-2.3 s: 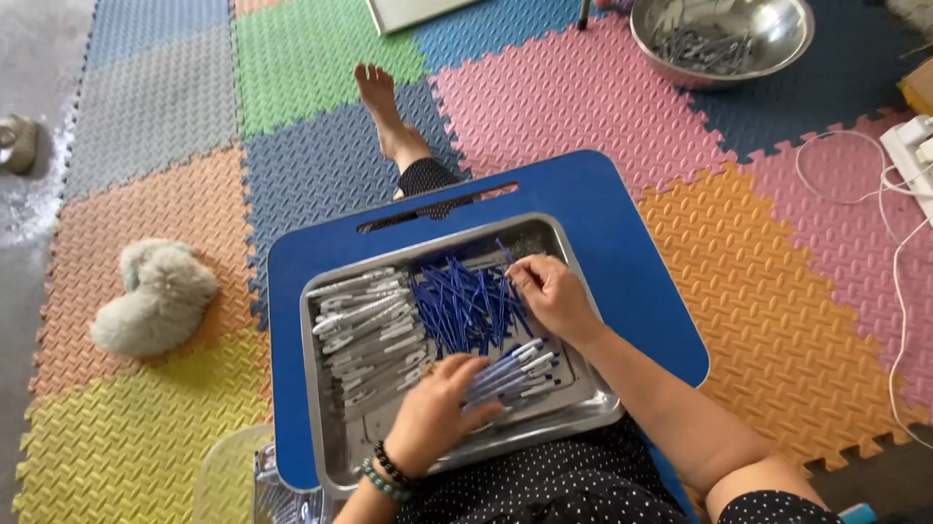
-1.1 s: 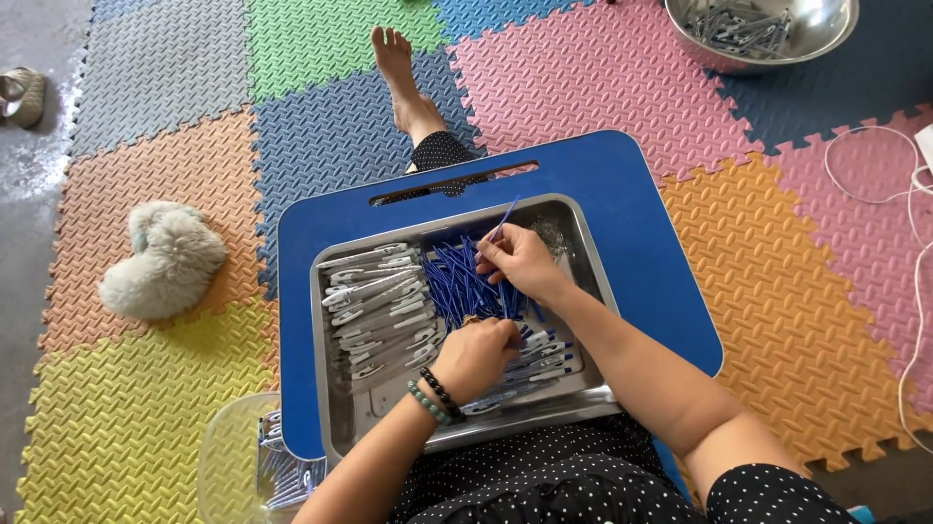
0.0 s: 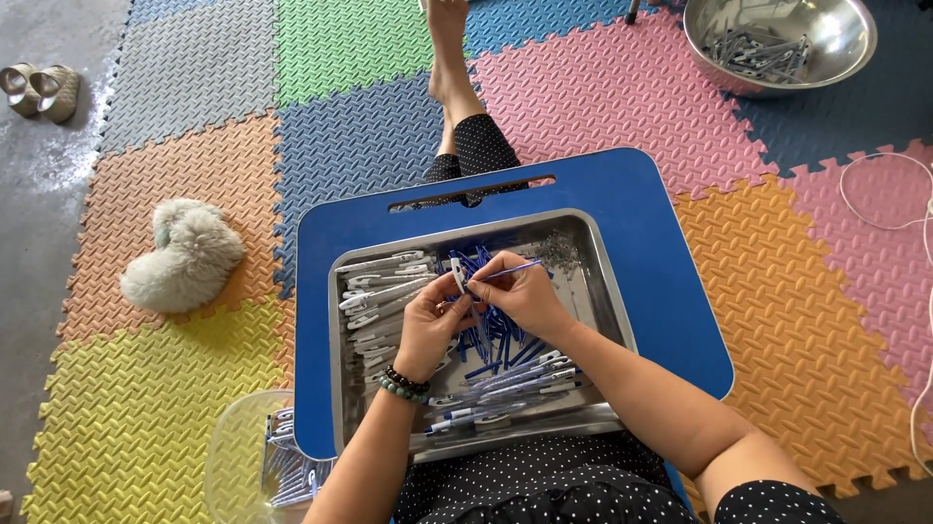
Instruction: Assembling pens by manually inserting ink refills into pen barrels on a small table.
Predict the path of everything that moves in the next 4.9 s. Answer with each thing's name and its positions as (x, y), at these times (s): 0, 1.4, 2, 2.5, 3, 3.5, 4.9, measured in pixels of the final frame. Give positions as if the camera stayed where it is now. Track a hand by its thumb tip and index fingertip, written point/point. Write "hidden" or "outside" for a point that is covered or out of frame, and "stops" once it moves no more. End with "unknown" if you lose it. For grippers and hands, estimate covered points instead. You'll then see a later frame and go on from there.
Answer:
thin blue ink refill: (506, 271) (525, 273) (553, 253) (523, 270) (513, 284) (509, 287) (527, 262)
clear pen with white clip: (465, 291) (483, 322) (485, 333) (467, 329) (451, 337) (458, 328) (451, 350)
left hand: (464, 297)/(459, 272) (484, 323)/(482, 293) (485, 341)/(491, 293) (468, 316)/(472, 287) (465, 301)/(472, 309) (460, 302)/(478, 301) (463, 312)/(470, 303)
right hand: (469, 286)/(476, 277) (481, 278)/(489, 289) (520, 237)/(507, 242) (485, 271)/(484, 287) (477, 290)/(476, 314) (481, 284)/(480, 309) (497, 263)/(490, 264)

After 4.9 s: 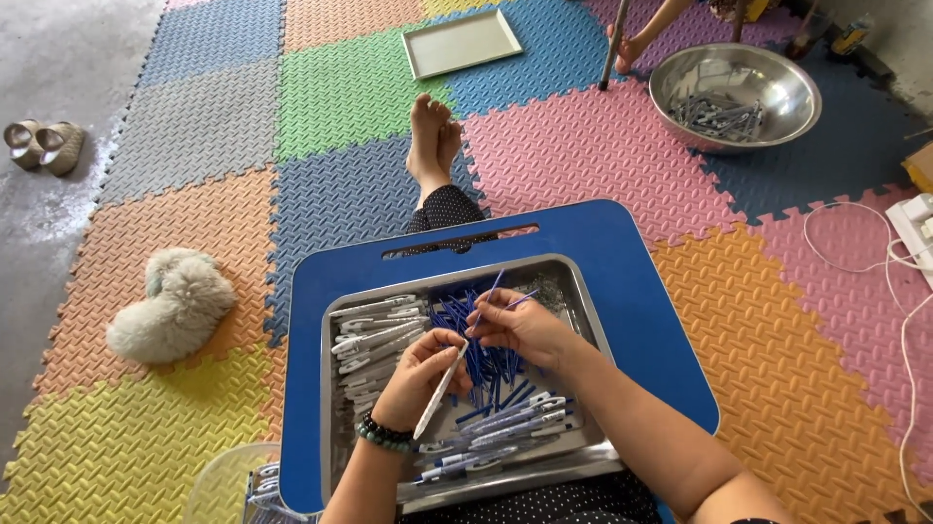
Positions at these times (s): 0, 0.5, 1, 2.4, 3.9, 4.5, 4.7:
thin blue ink refill: (513, 303) (557, 259) (533, 290) (529, 270) (507, 308) (500, 320) (499, 325)
clear pen with white clip: (440, 390) (402, 371) (373, 385) hidden hidden hidden hidden
left hand: (452, 352)/(458, 343) (377, 364)/(368, 343) (360, 385)/(343, 377) (438, 328)/(441, 304) (461, 352)/(451, 315) (468, 352)/(452, 313) (469, 353)/(448, 314)
right hand: (484, 304)/(478, 305) (546, 269)/(551, 267) (510, 290)/(508, 283) (497, 285)/(497, 282) (469, 328)/(474, 318) (463, 340)/(468, 330) (462, 342)/(467, 332)

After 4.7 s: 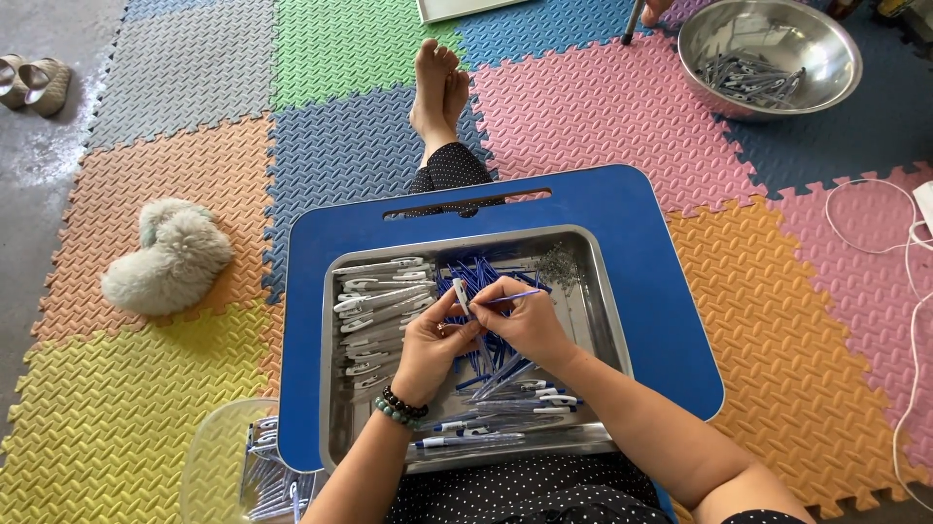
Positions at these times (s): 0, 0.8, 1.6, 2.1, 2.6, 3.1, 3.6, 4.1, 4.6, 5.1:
thin blue ink refill: (510, 297) (531, 285) hidden hidden hidden hidden (489, 293) (492, 288) (498, 279) (592, 215)
clear pen with white clip: (466, 309) (457, 310) (487, 345) (481, 347) (479, 350) (458, 345) (441, 350) (447, 353) (442, 352) (432, 326)
left hand: (477, 323)/(456, 283) (467, 322)/(454, 285) (488, 364)/(497, 325) (484, 357)/(485, 298) (478, 349)/(483, 300) (457, 323)/(467, 316) (445, 322)/(455, 320) (448, 327)/(457, 321) (445, 325)/(455, 322) (414, 315)/(414, 307)
right hand: (471, 312)/(476, 302) (489, 320)/(484, 284) (498, 281)/(484, 289) (498, 287)/(495, 288) (489, 290)/(483, 305) (480, 304)/(476, 325) (509, 269)/(484, 289) (497, 281)/(478, 284) (500, 281)/(487, 287) (571, 227)/(564, 228)

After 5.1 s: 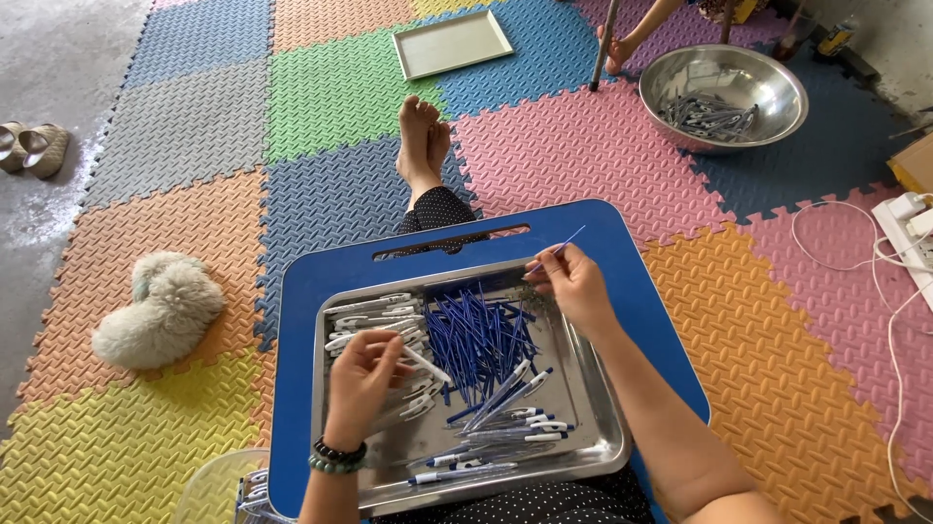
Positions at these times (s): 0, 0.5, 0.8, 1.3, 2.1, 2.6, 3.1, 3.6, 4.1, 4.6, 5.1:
thin blue ink refill: (561, 246) (560, 262) (558, 262) (556, 264) (555, 265) (565, 254) (499, 274) (421, 298) (429, 314) (475, 293) (472, 303)
clear pen with white clip: (415, 360) (378, 365) (383, 365) hidden hidden hidden hidden hidden hidden hidden hidden
clear pen with white clip: (499, 393) (499, 393) (499, 393) (499, 393) (519, 380) (502, 362) (457, 345) (440, 360) (452, 364) (431, 332) (422, 330)
left hand: (398, 349)/(398, 342) (362, 362)/(347, 376) (370, 366)/(354, 372) (479, 445)/(474, 422) (497, 399)/(488, 397) (487, 383)/(494, 340) (460, 348)/(448, 315) (460, 353)/(454, 336) (463, 356)/(457, 326) (442, 339)/(434, 304) (442, 339)/(433, 306)
right hand: (543, 258)/(537, 259) (548, 273)/(549, 272) (547, 275)/(548, 277) (546, 276)/(547, 276) (545, 277)/(546, 278) (551, 265)/(545, 267) (451, 300)/(440, 307) (433, 327)/(420, 327) (440, 339)/(431, 340) (454, 307)/(458, 302) (447, 327)/(452, 318)

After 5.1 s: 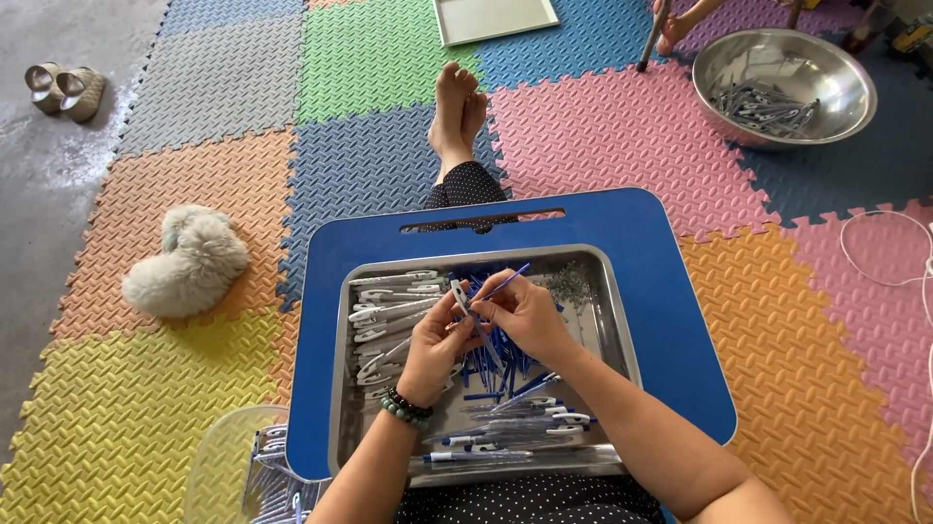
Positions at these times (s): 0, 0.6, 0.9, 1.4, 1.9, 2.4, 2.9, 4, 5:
thin blue ink refill: (503, 284) (506, 292) (501, 305) (515, 292) (525, 282) (530, 276) (562, 262) (485, 281) (501, 278)
clear pen with white clip: (472, 317) (470, 315) (468, 311) (468, 313) (472, 316) (491, 344) (494, 355) (478, 348) (471, 358)
left hand: (467, 317)/(461, 282) (469, 318)/(459, 283) (467, 318)/(453, 285) (466, 317)/(457, 283) (471, 322)/(466, 291) (493, 354)/(497, 319) (493, 365)/(504, 327) (478, 351)/(475, 296) (473, 334)/(482, 318)
right hand: (475, 306)/(481, 298) (467, 308)/(477, 302) (470, 312)/(477, 309) (473, 305)/(486, 299) (492, 297)/(494, 272) (490, 297)/(499, 306) (522, 261)/(508, 268) (486, 298)/(482, 296) (499, 281)/(489, 292)

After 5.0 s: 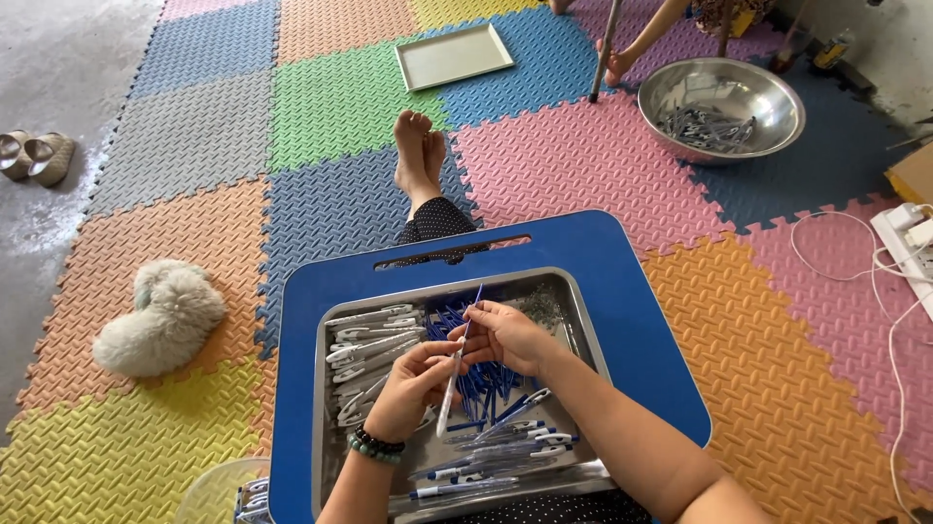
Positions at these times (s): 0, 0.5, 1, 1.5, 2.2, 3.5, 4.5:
thin blue ink refill: (474, 306) (465, 325) (528, 270) (540, 256) (505, 257) (500, 287) (483, 314)
clear pen with white clip: (450, 387) (431, 348) (407, 342) (379, 365) hidden hidden hidden
clear pen with white clip: (516, 410) (516, 410) (516, 410) (516, 410) (526, 413) (451, 343) (448, 341)
left hand: (450, 363)/(459, 346) (429, 346)/(444, 346) (388, 341)/(380, 337) (360, 359)/(347, 363) (496, 456)/(497, 433) (450, 342)/(448, 318) (451, 344)/(442, 318)
right hand: (473, 309)/(463, 320) (465, 320)/(459, 331) (523, 274)/(524, 279) (534, 279)/(534, 275) (501, 269)/(495, 269) (471, 306)/(475, 300) (452, 334)/(458, 327)

